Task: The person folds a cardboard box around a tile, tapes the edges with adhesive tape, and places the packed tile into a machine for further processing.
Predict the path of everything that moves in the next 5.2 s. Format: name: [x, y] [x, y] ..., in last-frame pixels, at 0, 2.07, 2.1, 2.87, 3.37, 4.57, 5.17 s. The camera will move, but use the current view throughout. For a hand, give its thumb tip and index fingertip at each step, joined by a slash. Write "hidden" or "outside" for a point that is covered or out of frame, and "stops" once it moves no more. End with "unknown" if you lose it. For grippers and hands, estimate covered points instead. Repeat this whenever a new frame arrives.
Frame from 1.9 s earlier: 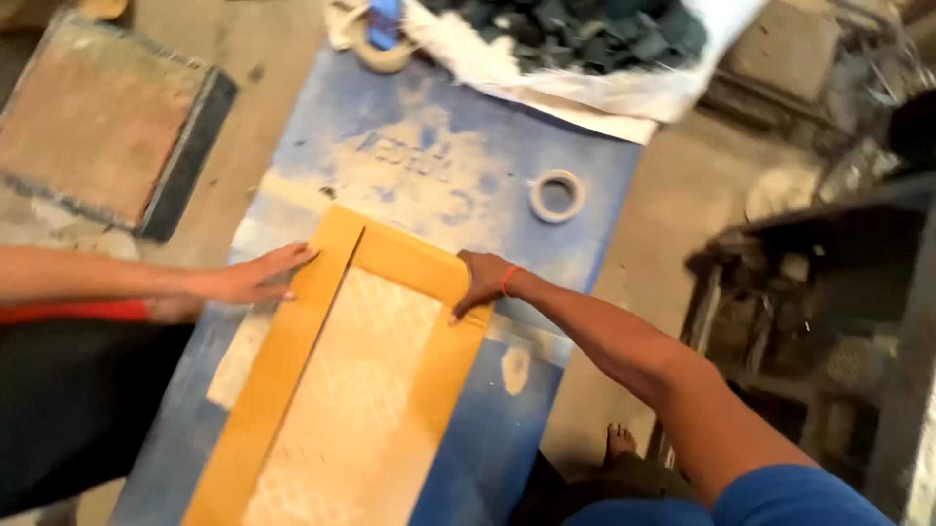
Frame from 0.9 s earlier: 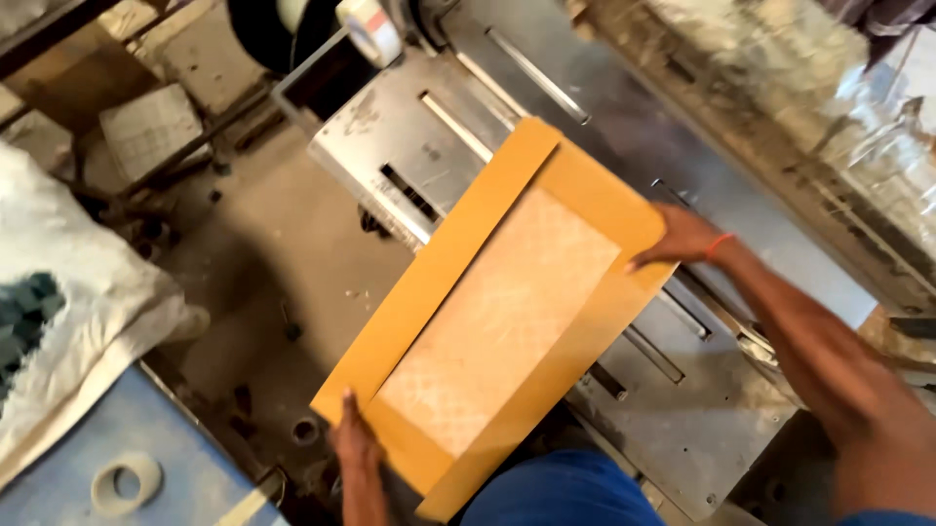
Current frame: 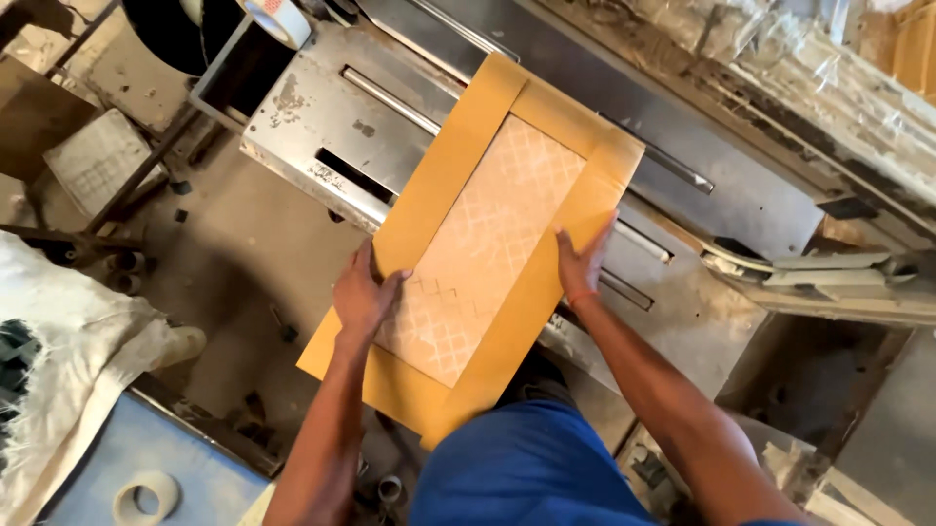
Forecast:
yellow cardboard box with tile: [477, 248] [474, 243] [468, 247] [520, 156] [533, 106] hidden hidden
right hand: [556, 226]/[614, 208] [523, 276]/[573, 260] [523, 273]/[572, 257] [532, 240]/[579, 221] [555, 196]/[600, 183] outside outside

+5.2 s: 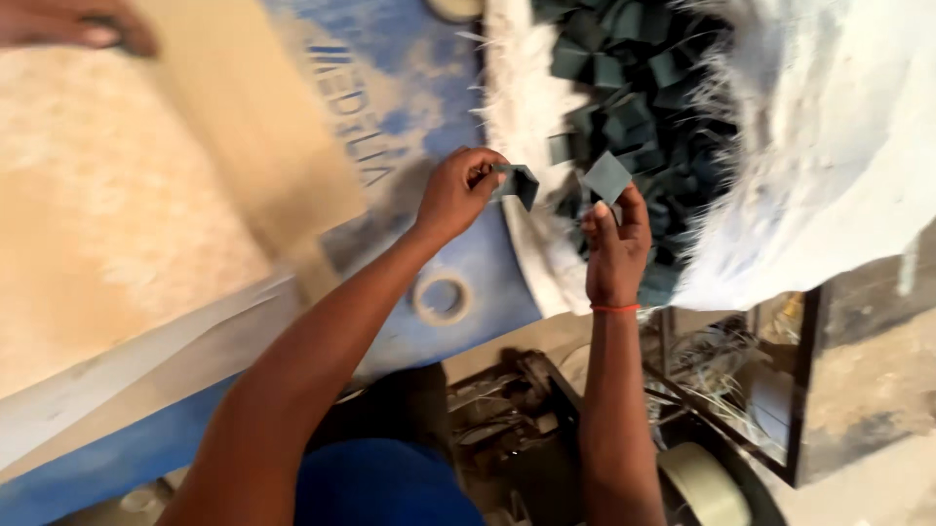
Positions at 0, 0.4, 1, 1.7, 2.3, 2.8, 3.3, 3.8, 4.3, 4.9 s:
yellow cardboard box with tile: [124, 212] [124, 212] [124, 212] [79, 197] [87, 184] [60, 209] [29, 224] [70, 205] [85, 206] [34, 238]
dark green corner protector: [516, 184] [417, 165] stops
dark green corner protector: [605, 178] [249, 393] outside outside outside hidden hidden hidden hidden hidden
dark green corner protector: hidden [269, 385] outside [307, 239] [327, 226] hidden hidden hidden hidden hidden
left hand: [501, 179]/[501, 167] [226, 420]/[240, 381] outside outside outside outside outside outside outside unknown
right hand: [599, 207]/[616, 177] [276, 385]/[274, 371] outside [310, 239]/[318, 230] [323, 228]/[382, 204] [301, 285]/[286, 239] [307, 273]/[277, 275] [271, 289]/[247, 266] [238, 258]/[263, 170] [233, 292]/[284, 230]

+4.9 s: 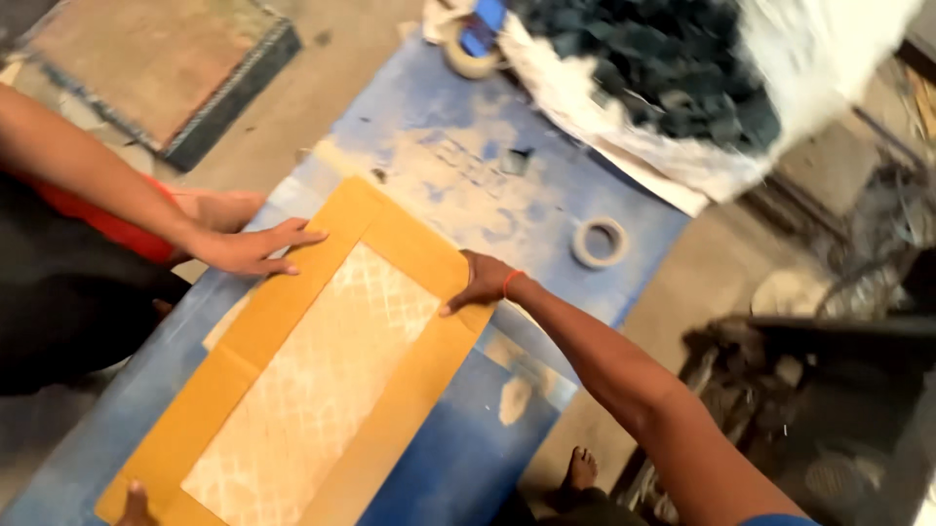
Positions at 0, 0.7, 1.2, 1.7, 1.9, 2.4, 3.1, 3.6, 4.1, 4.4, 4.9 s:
yellow cardboard box with tile: [310, 383] outside outside outside outside outside outside outside outside outside outside
right hand: [452, 312]/[455, 265] outside outside outside outside outside outside outside outside outside outside

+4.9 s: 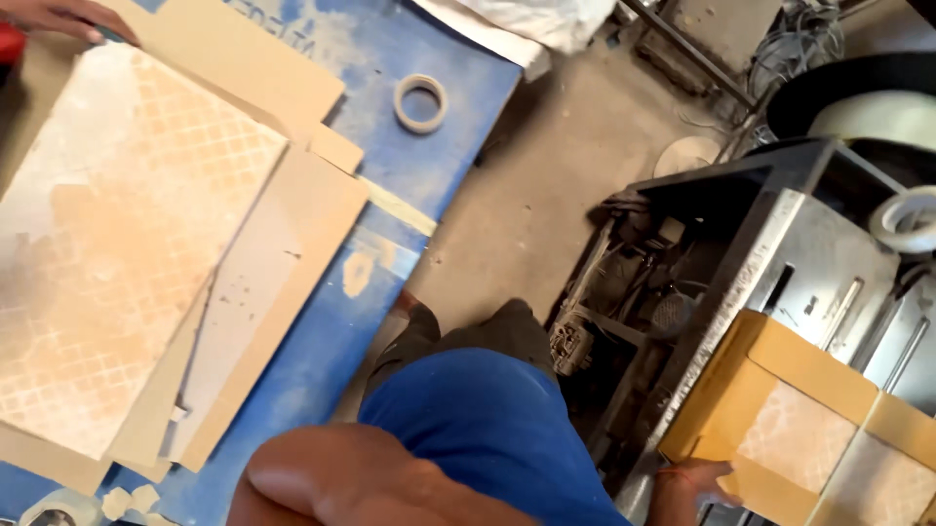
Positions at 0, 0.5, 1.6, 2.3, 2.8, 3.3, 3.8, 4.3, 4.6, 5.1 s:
yellow cardboard box with tile: [812, 438] outside hidden hidden hidden hidden hidden hidden hidden hidden
yellow cardboard box with tile: [139, 248] [139, 248] [139, 248] [139, 248] [152, 255] [161, 257] [164, 246] [137, 271] [122, 272] [135, 288]
dark green corner protector: hidden hidden [385, 195] [123, 441] [136, 450] [160, 450] hidden hidden hidden hidden
dark green corner protector: hidden hidden [404, 111] [291, 348] [327, 162] [316, 154] hidden hidden hidden hidden
right hand: [737, 461]/[750, 494] [530, 142]/[552, 121] [400, 81]/[397, 101] [289, 375]/[265, 332] [323, 140]/[324, 128] [310, 150]/[322, 152] [302, 151]/[326, 142] [317, 187]/[279, 157] [304, 181]/[282, 169] [324, 176]/[292, 195]

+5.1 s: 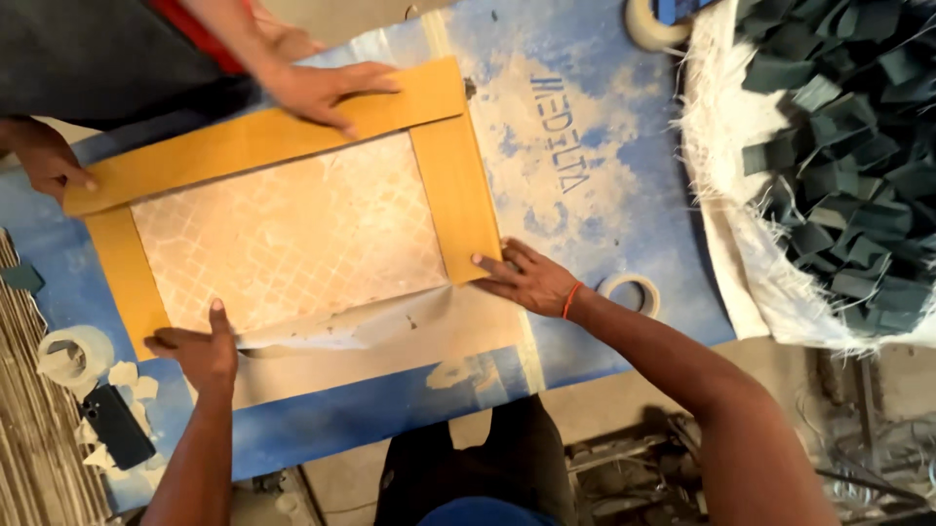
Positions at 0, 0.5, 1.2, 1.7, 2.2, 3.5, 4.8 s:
yellow cardboard box with tile: [290, 234] [287, 238] [282, 221] [307, 288] outside outside outside
left hand: [223, 307]/[156, 337] [245, 415]/[189, 335] [170, 274]/[121, 238] unknown
right hand: [511, 283]/[474, 281] [500, 301]/[487, 292] [465, 245]/[513, 195] [473, 319]/[511, 275] outside outside outside

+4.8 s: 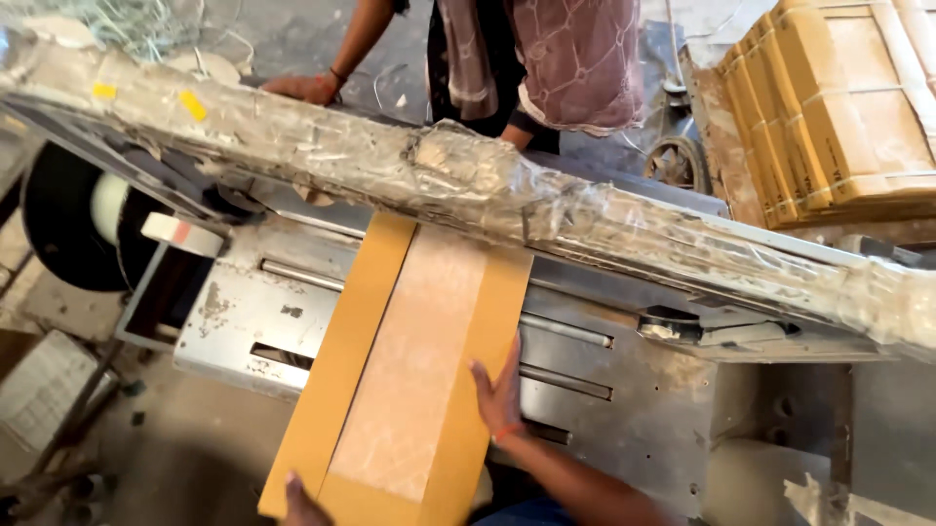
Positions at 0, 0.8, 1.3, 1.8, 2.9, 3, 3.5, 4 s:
yellow cardboard box with tile: [409, 365] [404, 352] [358, 354] [358, 354] hidden hidden hidden hidden
left hand: [302, 482]/[309, 462] [352, 396]/[354, 405] outside outside outside outside outside outside
right hand: [471, 363]/[514, 331] [350, 515]/[324, 468] unknown

